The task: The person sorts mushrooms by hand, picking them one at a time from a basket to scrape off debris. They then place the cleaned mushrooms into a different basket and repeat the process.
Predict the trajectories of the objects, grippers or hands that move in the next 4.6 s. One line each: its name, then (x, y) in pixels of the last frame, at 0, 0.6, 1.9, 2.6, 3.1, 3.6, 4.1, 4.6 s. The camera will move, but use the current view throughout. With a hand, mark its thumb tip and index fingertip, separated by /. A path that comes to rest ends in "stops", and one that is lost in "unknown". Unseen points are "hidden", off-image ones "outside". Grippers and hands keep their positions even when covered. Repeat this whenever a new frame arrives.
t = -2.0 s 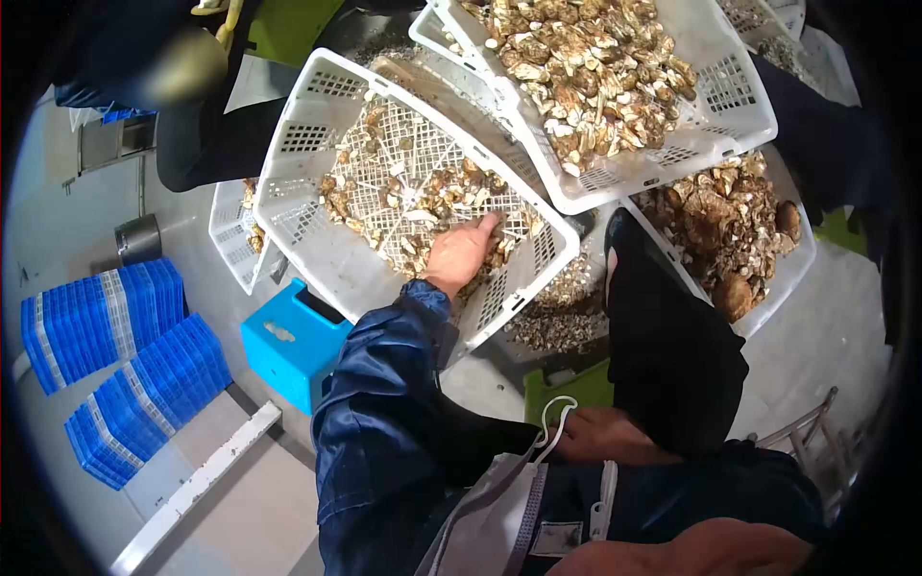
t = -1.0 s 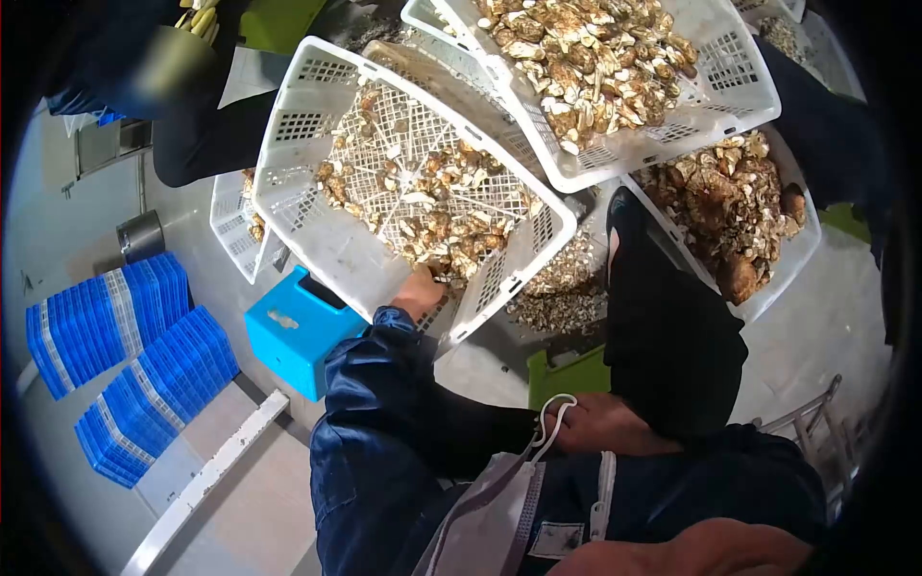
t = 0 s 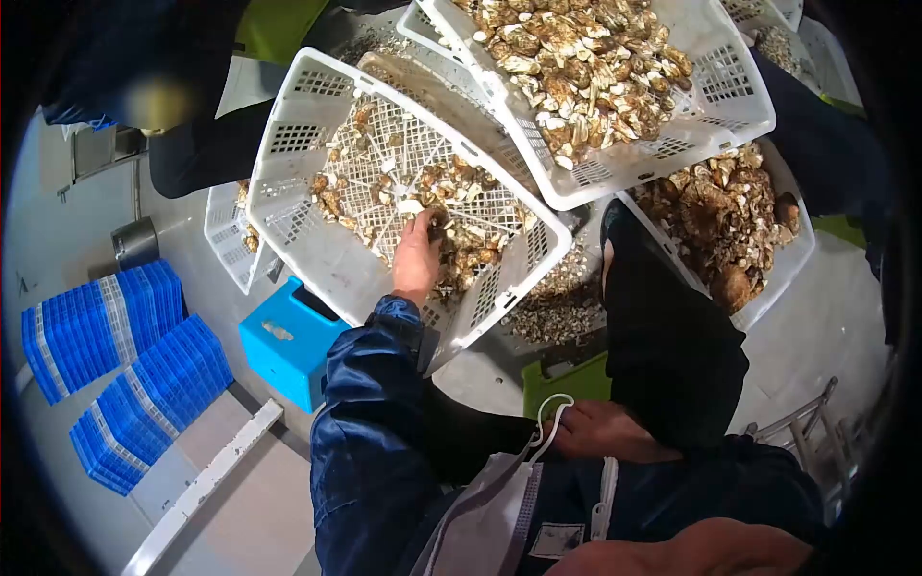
small brown-capped mushroom: (435, 219) (452, 361) (494, 444) (489, 463) (479, 454) stops
small metal scraping blade: hidden (512, 485) (514, 466) (512, 444) (500, 460) (504, 449) (505, 443) (505, 453)
left hand: (434, 243)/(432, 212) (438, 381)/(440, 334) (493, 454)/(484, 439) (485, 469)/(476, 462) (481, 461)/(460, 440) (482, 466)/(462, 455) (480, 461)/(469, 449) (481, 461)/(454, 454)
right hand: (562, 438)/(556, 427) (529, 495)/(539, 486) (510, 478)/(512, 458) (504, 458)/(505, 441) (499, 471)/(499, 456) (497, 462)/(493, 443) (500, 457)/(498, 435) (500, 466)/(502, 446)

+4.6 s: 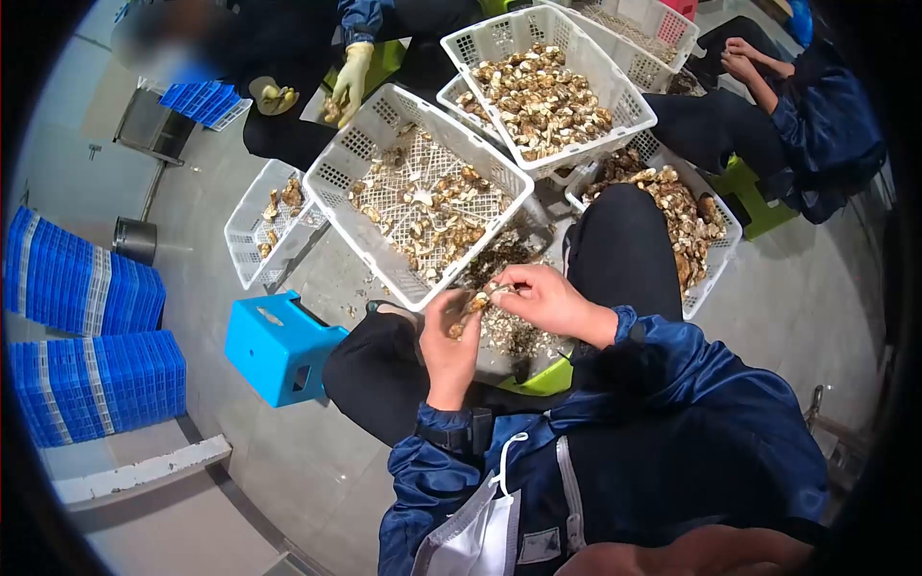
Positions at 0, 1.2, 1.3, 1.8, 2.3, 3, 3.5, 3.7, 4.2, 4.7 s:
small brown-capped mushroom: (478, 302) (480, 304) (481, 305) (491, 290) (495, 290) (488, 215) hidden hidden hidden hidden
small pale-stemmed mushroom: (457, 330) hidden hidden hidden hidden hidden (496, 241) (471, 285) (460, 297) (479, 289)
left hand: (478, 316)/(456, 293) (472, 312)/(468, 297) (467, 309)/(471, 294) (484, 304)/(476, 283) (488, 305)/(483, 281) (488, 218)/(486, 211) (486, 240)/(497, 213) (472, 294)/(476, 260) (460, 305)/(455, 286) (476, 298)/(473, 279)
right hand: (496, 300)/(497, 293) (496, 301)/(494, 296) (498, 298)/(500, 291) (510, 299)/(509, 286) (513, 287)/(517, 281) (536, 284)/(540, 282) (533, 298)/(538, 295) (518, 310)/(521, 304) (481, 298)/(481, 284) (497, 291)/(498, 280)

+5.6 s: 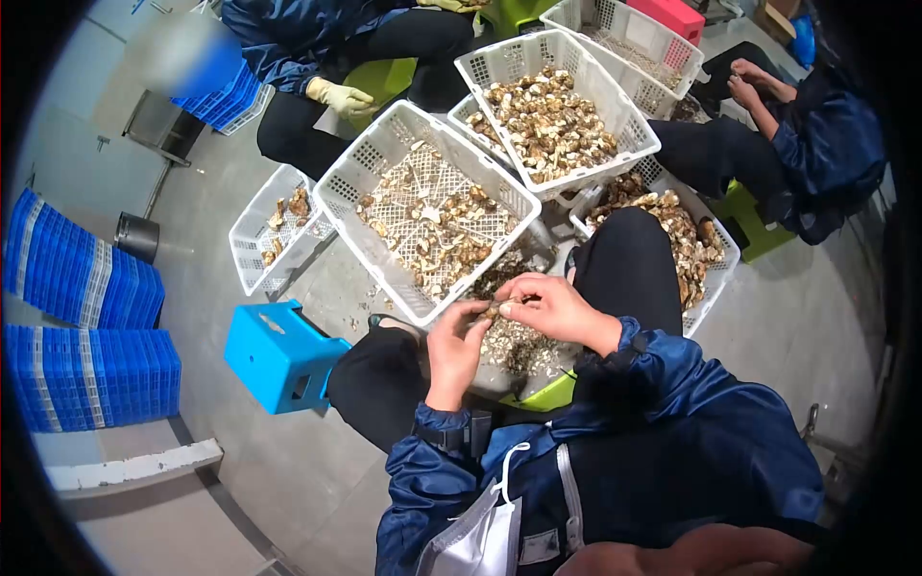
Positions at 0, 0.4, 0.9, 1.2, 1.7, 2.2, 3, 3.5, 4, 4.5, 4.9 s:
left hand: (487, 323)/(481, 304) (484, 321)/(474, 300) (486, 321)/(480, 299) (487, 324)/(485, 304) (487, 322)/(482, 303) (486, 314)/(487, 300) (486, 313)/(484, 295) (483, 306)/(487, 293) (483, 307)/(494, 300) (480, 307)/(491, 300) (479, 309)/(500, 314)

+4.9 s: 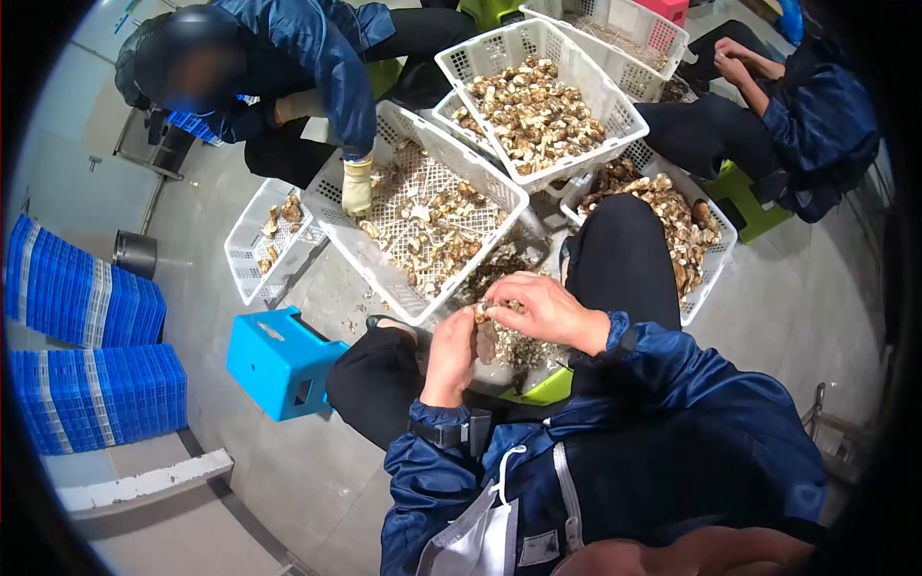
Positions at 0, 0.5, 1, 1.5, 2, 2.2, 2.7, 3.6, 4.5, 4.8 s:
small pale-stemmed mushroom: (480, 311) (485, 310) (465, 285) hidden hidden hidden hidden hidden hidden hidden
large brown mushroom with white stem: hidden hidden hidden hidden (450, 232) (443, 235) (468, 299) (470, 315) stops
left hand: (468, 307)/(490, 311) (474, 308)/(491, 315) (468, 287)/(472, 277) (448, 227)/(449, 222) (459, 254)/(462, 226) (451, 239)/(448, 224) (470, 298)/(472, 287) (482, 331)/(465, 305) (483, 327)/(466, 308) (459, 319)/(460, 303)
right hand: (492, 314)/(491, 298) (499, 308)/(501, 301) (531, 314)/(536, 310) (543, 306)/(536, 299) (546, 301)/(536, 294) (546, 298)/(534, 291) (513, 301)/(519, 292) (489, 321)/(497, 310) (492, 300)/(502, 297) (492, 298)/(498, 291)

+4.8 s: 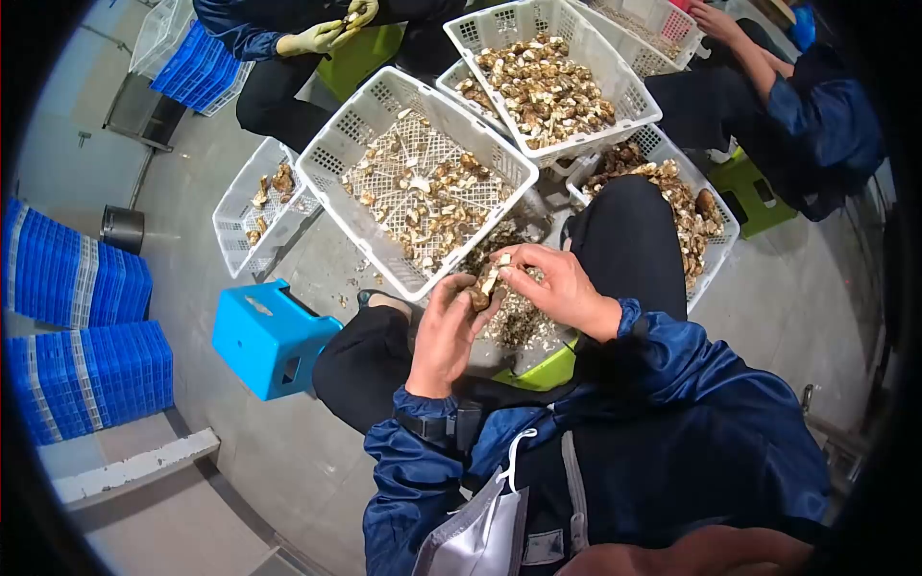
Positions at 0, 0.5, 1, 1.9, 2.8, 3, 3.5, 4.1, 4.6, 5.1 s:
large brown mushroom with white stem: (484, 288) (485, 286) (481, 283) (478, 279) (481, 268) (527, 131) hidden hidden hidden hidden
left hand: (468, 296)/(468, 278) (494, 305)/(472, 274) (486, 301)/(468, 273) (472, 290)/(466, 266) (469, 269)/(473, 254) (500, 164)/(471, 138) (403, 221)/(394, 217) (429, 216)/(421, 208) (442, 200)/(430, 191) (464, 170)/(467, 152)
right hand: (506, 274)/(512, 267) (501, 298)/(510, 289) (506, 283)/(515, 277) (504, 278)/(510, 274) (526, 311)/(524, 306) (527, 320)/(529, 320) (536, 304)/(536, 299) (546, 297)/(546, 292) (551, 288)/(551, 283) (554, 291)/(551, 285)

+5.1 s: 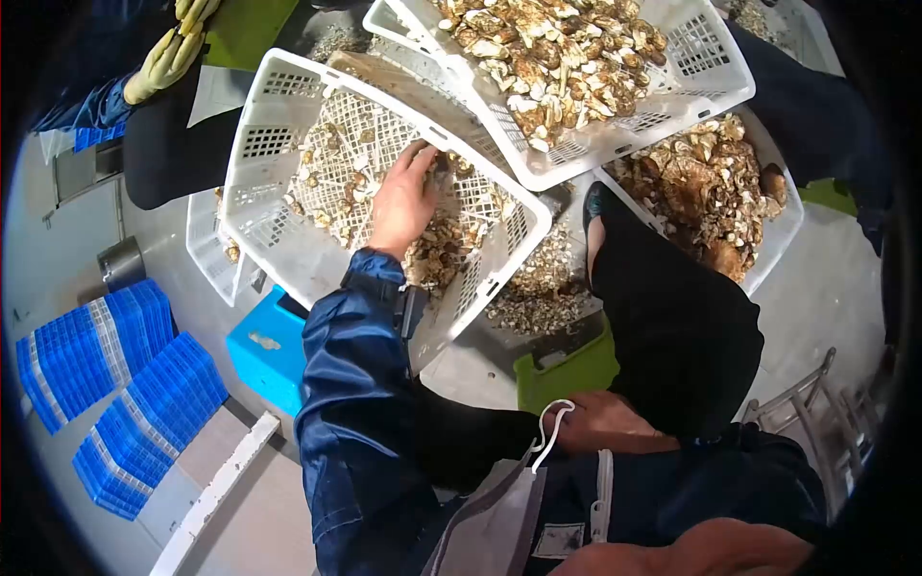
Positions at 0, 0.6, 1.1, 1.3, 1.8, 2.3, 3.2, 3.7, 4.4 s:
small tan mushroom: hidden hidden (438, 198) (412, 213) (380, 396) (459, 455) (473, 444) (475, 446) (467, 459)
left hand: (431, 183)/(430, 151) (429, 205)/(426, 186) (441, 210)/(443, 185) (416, 223)/(408, 200) (365, 406)/(377, 389) (453, 453)/(445, 430) (475, 453)/(462, 438) (476, 451)/(467, 449) (471, 465)/(463, 467)
right hand: (558, 434)/(556, 423) (557, 436)/(557, 426) (553, 442)/(549, 429) (544, 458)/(540, 446) (498, 491)/(504, 472) (487, 476)/(487, 458) (494, 456)/(499, 443) (490, 457)/(491, 444) (493, 460)/(496, 451)

